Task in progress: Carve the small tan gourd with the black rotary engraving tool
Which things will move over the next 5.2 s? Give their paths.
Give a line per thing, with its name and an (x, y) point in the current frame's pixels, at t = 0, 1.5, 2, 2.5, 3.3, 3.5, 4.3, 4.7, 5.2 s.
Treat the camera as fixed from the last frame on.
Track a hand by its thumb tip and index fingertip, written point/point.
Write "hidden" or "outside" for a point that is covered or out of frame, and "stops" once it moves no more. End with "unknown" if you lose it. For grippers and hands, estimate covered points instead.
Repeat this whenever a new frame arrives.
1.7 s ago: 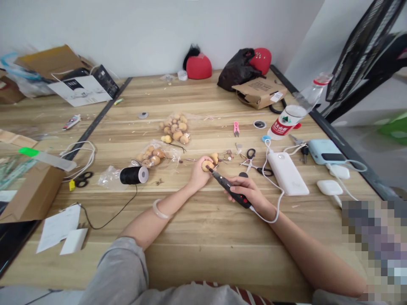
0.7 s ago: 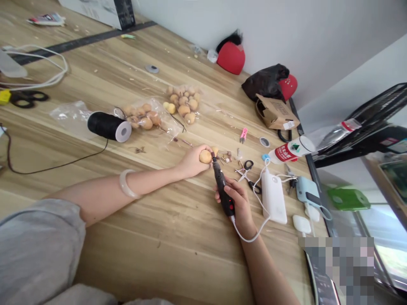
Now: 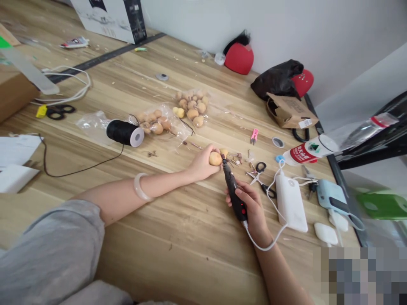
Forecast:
right hand: (234, 190)/(231, 182) (233, 191)/(227, 182) stops

